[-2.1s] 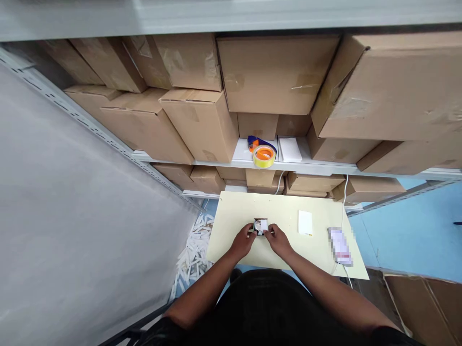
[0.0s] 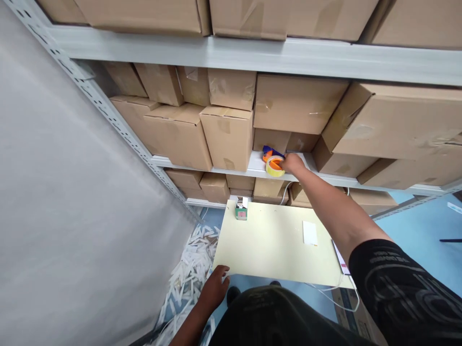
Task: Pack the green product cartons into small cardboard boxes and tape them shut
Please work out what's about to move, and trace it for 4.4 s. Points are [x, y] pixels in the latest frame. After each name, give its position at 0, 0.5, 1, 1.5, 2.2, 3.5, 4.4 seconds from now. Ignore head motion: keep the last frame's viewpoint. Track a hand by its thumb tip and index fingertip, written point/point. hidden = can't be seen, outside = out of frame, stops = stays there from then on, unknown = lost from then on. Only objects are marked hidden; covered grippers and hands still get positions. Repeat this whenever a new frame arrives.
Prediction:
orange and blue tape dispenser: [274, 161] [297, 243] [292, 246] [297, 247] hidden hidden hidden
left hand: [227, 278]/[230, 271] [225, 272]/[229, 268] [248, 289]/[251, 283] [264, 331]/[262, 316] outside unknown
right hand: [278, 161]/[283, 162] [305, 248]/[305, 249] [303, 251]/[304, 248] [300, 251]/[295, 247] outside unknown

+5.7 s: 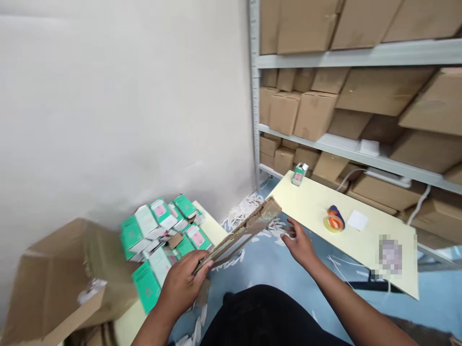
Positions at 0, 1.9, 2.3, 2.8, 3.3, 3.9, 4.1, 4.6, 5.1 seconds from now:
orange and blue tape dispenser: [334, 219] [334, 219] [334, 219] [334, 219] [334, 219] [331, 216] [341, 206] [304, 181] [303, 183]
small cardboard box with white labels: [240, 235] [311, 173] [303, 170] [305, 170] [308, 172] [305, 172] [304, 169] [294, 166] [293, 169]
left hand: [209, 263]/[210, 258] [290, 187]/[292, 174] [288, 181]/[291, 175] [291, 179]/[291, 169] [292, 175]/[291, 177] [292, 182]/[298, 183] [295, 180]/[298, 181] [295, 169]/[296, 176] [284, 172]/[284, 176]

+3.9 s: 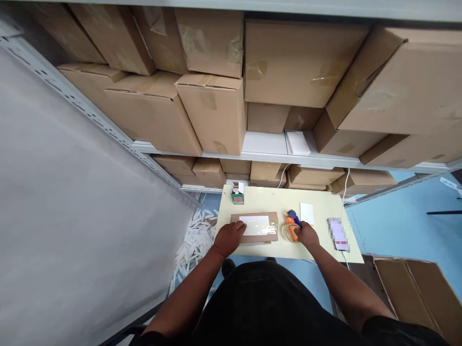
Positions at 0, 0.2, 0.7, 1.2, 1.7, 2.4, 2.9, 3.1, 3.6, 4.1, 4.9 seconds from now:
orange and blue tape dispenser: [291, 227] [299, 223] [254, 221] [253, 222] [253, 221] [251, 220] [302, 219] [315, 221] [297, 234] [298, 224] [296, 229]
small cardboard box with white labels: [254, 229] [254, 227] [244, 235] [244, 235] [248, 233] [253, 231] [259, 223] [260, 222] [258, 226] stops
left hand: [242, 232]/[249, 228] [244, 230]/[248, 227] [238, 220]/[243, 225] [225, 225]/[227, 230] [230, 224]/[232, 230] [248, 235]/[241, 213] [247, 234]/[243, 214] [247, 234]/[243, 214] [247, 237]/[243, 217] [245, 239]/[240, 217] [241, 232]/[240, 216]
right hand: [297, 229]/[298, 229] [300, 227]/[303, 220] [262, 230]/[255, 214] [262, 232]/[254, 215] [260, 231]/[255, 214] [260, 229]/[253, 213] [307, 228]/[301, 210] [320, 230]/[313, 212] [287, 232]/[294, 230] [299, 230]/[305, 222] [299, 232]/[302, 227]

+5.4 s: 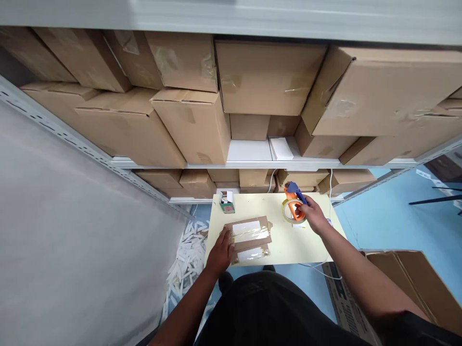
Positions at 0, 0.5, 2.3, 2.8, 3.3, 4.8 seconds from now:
orange and blue tape dispenser: [294, 204] [287, 238] [291, 230] stops
small cardboard box with white labels: [248, 238] [249, 238] [255, 242] [256, 245] [254, 242] outside
left hand: [232, 244]/[231, 228] [233, 245]/[231, 228] [231, 240]/[231, 239] [238, 257]/[233, 238] [235, 250]/[233, 238] unknown
right hand: [300, 208]/[296, 199] [292, 239]/[291, 237] [282, 236]/[275, 236] unknown

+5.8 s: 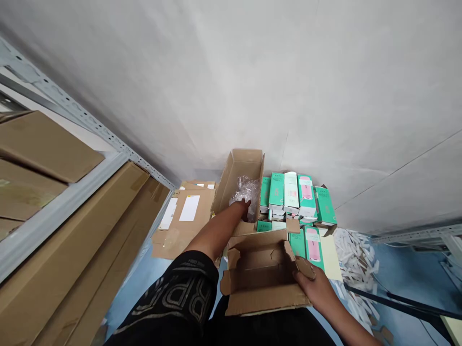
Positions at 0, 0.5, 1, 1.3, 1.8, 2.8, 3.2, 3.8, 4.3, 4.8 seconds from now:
small cardboard box with white labels: [265, 272] [251, 275] [237, 275] [231, 276] [274, 330] outside outside outside stops
crumpled white packing paper: hidden hidden hidden [236, 275] [271, 314] outside outside outside outside hidden
right hand: [296, 272]/[290, 262] [289, 282]/[286, 276] [275, 290]/[276, 290] [270, 294]/[270, 290] outside/[317, 345] outside outside outside outside outside

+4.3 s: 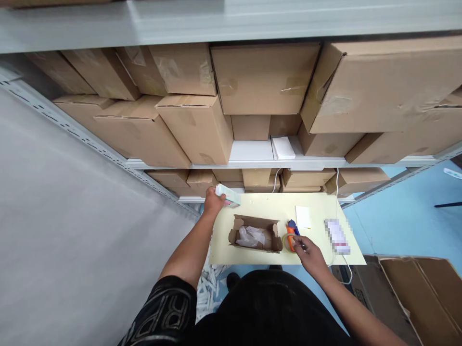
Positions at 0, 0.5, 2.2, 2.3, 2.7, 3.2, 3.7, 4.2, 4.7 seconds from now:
green product carton: [228, 196] [257, 228] [258, 237] [258, 239] [236, 276] outside outside outside outside
small cardboard box with white labels: [256, 235] [256, 235] [258, 241] [259, 243] [239, 290] outside outside outside outside
left hand: [222, 195]/[217, 190] [233, 231]/[231, 223] [242, 250]/[241, 245] [244, 257]/[242, 251] outside/[224, 332] unknown
right hand: [295, 244]/[293, 240] [270, 233]/[271, 231] [276, 241]/[277, 237] [278, 238]/[278, 234] [254, 260]/[251, 251] outside outside outside outside

